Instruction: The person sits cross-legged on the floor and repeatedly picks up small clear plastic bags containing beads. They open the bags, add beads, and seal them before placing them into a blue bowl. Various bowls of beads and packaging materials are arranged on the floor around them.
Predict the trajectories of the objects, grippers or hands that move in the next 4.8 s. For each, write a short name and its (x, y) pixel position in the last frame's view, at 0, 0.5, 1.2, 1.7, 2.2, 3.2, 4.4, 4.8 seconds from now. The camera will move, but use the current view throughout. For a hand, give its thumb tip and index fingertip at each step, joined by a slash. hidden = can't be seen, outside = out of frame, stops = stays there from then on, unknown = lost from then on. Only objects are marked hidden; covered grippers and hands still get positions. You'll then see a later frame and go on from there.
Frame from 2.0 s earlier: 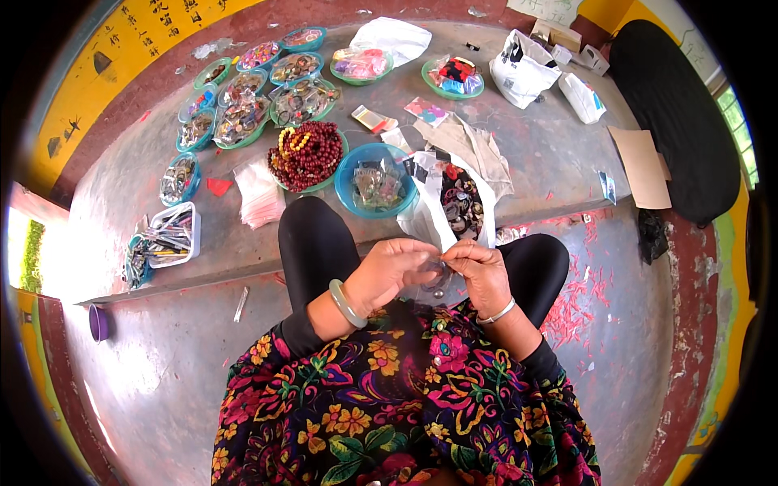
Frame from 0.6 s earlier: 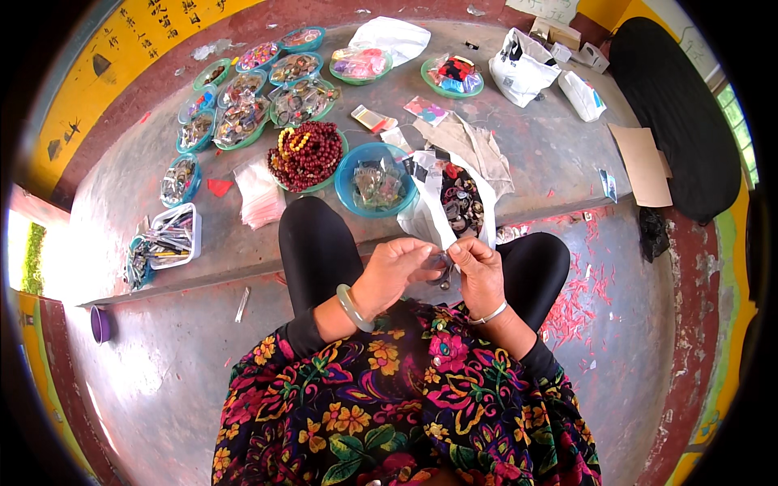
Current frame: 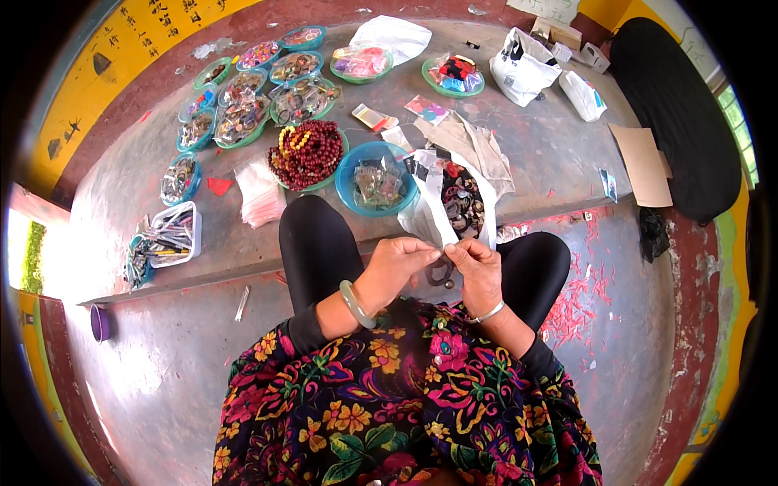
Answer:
clear plastic bag with a silver bangle inside: (440, 269) (424, 243) (424, 245) (433, 245) (430, 250) (423, 242) stops
left hand: (434, 253)/(436, 256) (411, 229)/(417, 233) (412, 232)/(417, 235) (410, 230)/(417, 231) (413, 233)/(423, 239) (400, 224)/(415, 228) stops
right hand: (450, 247)/(449, 259) (443, 249)/(436, 252) (443, 251)/(439, 252) (461, 240)/(453, 240) (459, 241)/(450, 246) (454, 244)/(451, 251) (450, 247)/(446, 254) (455, 244)/(450, 248)

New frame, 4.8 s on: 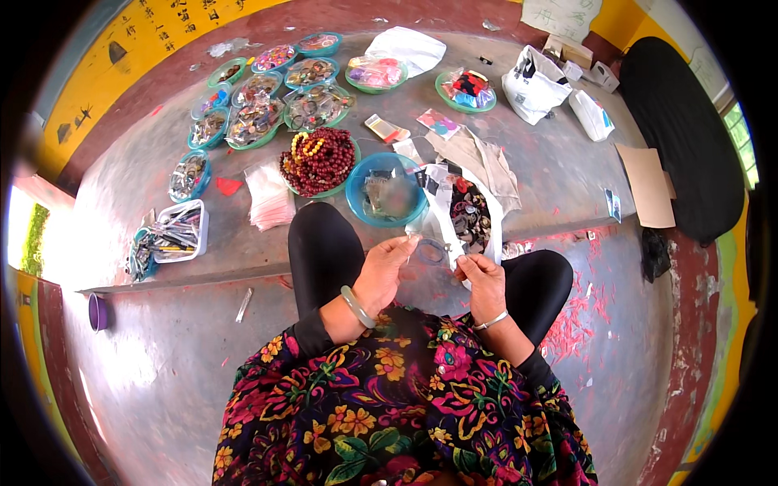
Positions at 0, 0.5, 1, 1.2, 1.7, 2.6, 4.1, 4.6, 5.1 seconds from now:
clear plastic bag with a silver bangle inside: (433, 252) (399, 237) (407, 243) (407, 216) hidden hidden hidden hidden hidden
banded stack of small clear bags with red tops: hidden (305, 209) (305, 209) (305, 209) (305, 209) (316, 221) (425, 257) (428, 260) (429, 267)
left hand: (410, 238)/(422, 242) (379, 227)/(385, 229) (393, 235)/(398, 242) (392, 218)/(400, 230) (233, 254)/(241, 254) (325, 227)/(307, 232) (427, 280)/(427, 260) (429, 284)/(429, 264) (435, 298)/(437, 270)
right hand: (462, 259)/(457, 262) (459, 268)/(451, 272) (449, 275)/(442, 281) (447, 277)/(441, 283) (445, 282)/(441, 289) (449, 289)/(445, 297) (449, 254)/(451, 260) (440, 265)/(444, 258) (451, 256)/(450, 254)

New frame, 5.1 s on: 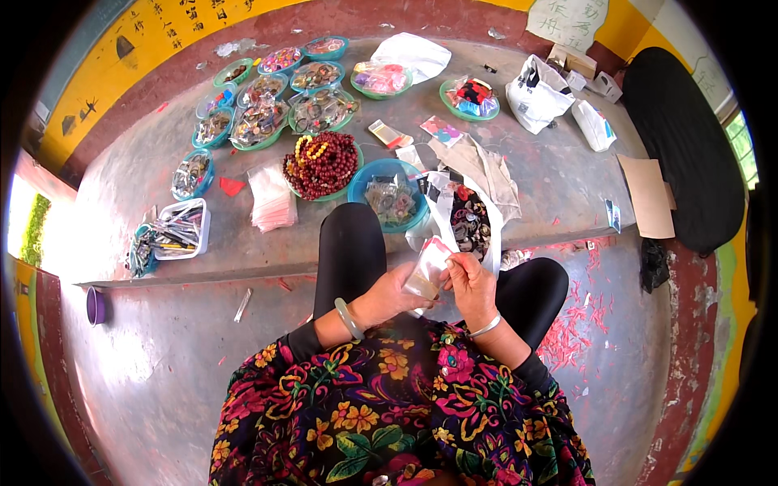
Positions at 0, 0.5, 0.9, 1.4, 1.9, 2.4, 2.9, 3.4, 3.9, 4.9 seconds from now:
banded stack of small clear bags with red tops: (428, 272) (376, 235) (303, 241) (313, 226) stops
small clear bag with a red strip: (435, 265) (505, 242) (473, 263) (454, 271) (443, 261) (440, 267) (443, 268) (436, 276) (429, 284) (428, 275)
left hand: (433, 303)/(435, 276) (380, 260)/(379, 238) (308, 250)/(307, 242) (311, 223)/(309, 220) (430, 266)/(431, 268) (429, 274)/(432, 272) (431, 284)/(434, 273) (432, 284)/(438, 268) (424, 275)/(424, 273) (422, 286)/(430, 278)
right hand: (450, 262)/(449, 260) (495, 244)/(488, 245) (475, 259)/(470, 264) (461, 264)/(456, 266) (445, 271)/(440, 268) (447, 275)/(444, 273) (448, 277)/(451, 280) (439, 283)/(445, 286) (435, 284)/(439, 284) (436, 288)/(438, 275)

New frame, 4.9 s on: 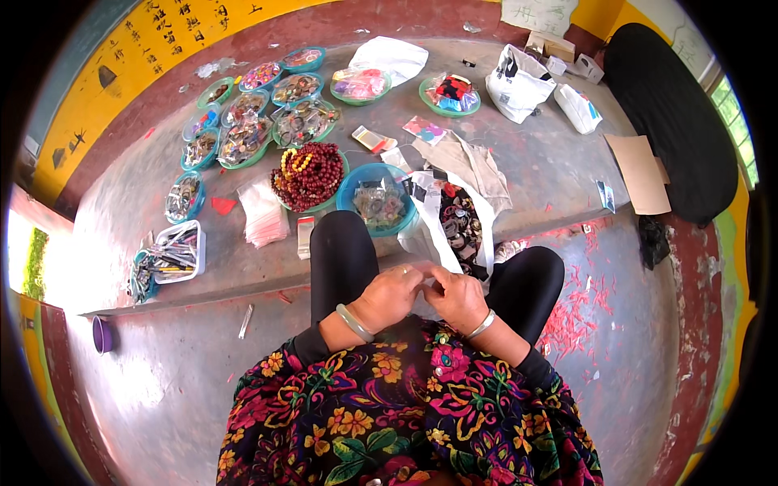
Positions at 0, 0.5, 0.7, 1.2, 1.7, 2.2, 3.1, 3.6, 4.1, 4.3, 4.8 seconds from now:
left hand: (415, 286)/(422, 278) (416, 288)/(426, 273) (419, 288)/(424, 262) (418, 285)/(419, 285) (420, 296)/(425, 293) (425, 300)/(427, 288) (426, 306)/(431, 281) (410, 288)/(419, 278) (419, 283)/(424, 274) (415, 279)/(420, 274) (397, 268)/(404, 265)
right hand: (428, 287)/(430, 274) (426, 293)/(429, 287) (429, 288)/(430, 287) (437, 276)/(439, 268) (433, 291)/(432, 288) (434, 292)/(430, 290) (436, 301)/(430, 299) (431, 291)/(422, 283) (433, 283)/(428, 264) (429, 285)/(422, 265) (443, 251)/(438, 236)

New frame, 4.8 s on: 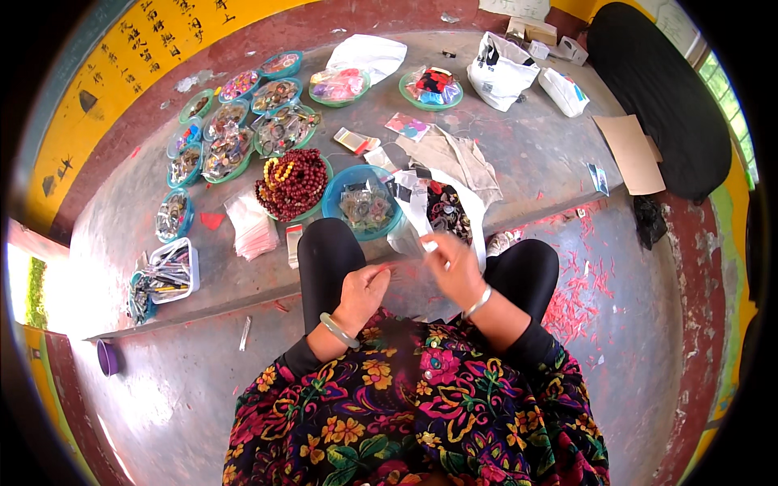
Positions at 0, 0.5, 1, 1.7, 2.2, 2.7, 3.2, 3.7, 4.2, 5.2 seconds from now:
small clear bag with a red strip: (397, 275) (402, 279) (401, 282) (407, 281) (405, 282) stops
silver bangle with small bells: hidden hidden (447, 215) (424, 270) (409, 277) (411, 284) (414, 288) (414, 287) (420, 279) (430, 280)
left hand: (385, 274)/(393, 270) (387, 279)/(392, 275) (391, 280)/(396, 276) (399, 282)/(405, 283) (399, 284)/(404, 288) (403, 285)/(409, 285) (405, 287)/(409, 290) (407, 290)/(411, 287) (401, 285)/(410, 278) (401, 282)/(414, 279)
right hand: (431, 253)/(425, 238) (443, 229)/(436, 221) (454, 210)/(449, 207) (425, 278)/(427, 268) (423, 281)/(415, 270) (423, 284)/(416, 277) (423, 285)/(420, 283) (422, 287)/(426, 286) (420, 287)/(418, 277) (424, 283)/(420, 271)

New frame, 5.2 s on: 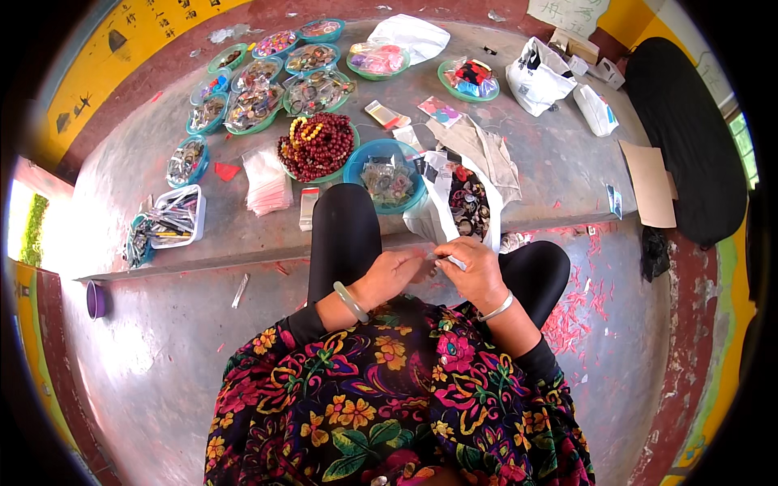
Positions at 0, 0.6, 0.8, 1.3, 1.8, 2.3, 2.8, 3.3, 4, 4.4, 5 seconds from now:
small clear bag with a red strip: (423, 265) (420, 266) (419, 267) (422, 267) (430, 248) (427, 254) (430, 248) (441, 246) (435, 263) (434, 261) (430, 250)
silver bangle with small bells: (447, 261) (419, 276) (415, 276) (420, 275) (423, 252) (423, 256) (428, 253) (436, 250) (433, 271) (432, 270) (428, 257)
left hand: (417, 259)/(428, 258) (417, 256)/(424, 271) (415, 253)/(423, 262) (420, 257)/(432, 256) (423, 264)/(430, 258) (427, 266)/(433, 263) (427, 268)/(434, 264) (428, 270)/(433, 271) (428, 266)/(430, 262) (430, 259)/(439, 259) (422, 249)/(430, 250)
right hand: (441, 263)/(439, 250) (429, 276)/(430, 265) (430, 281)/(425, 262) (434, 269)/(433, 260) (446, 246)/(451, 231) (438, 251)/(429, 243) (441, 248)/(435, 244) (447, 249)/(445, 245) (441, 254)/(436, 247) (441, 254)/(435, 248) (439, 252)/(440, 254)

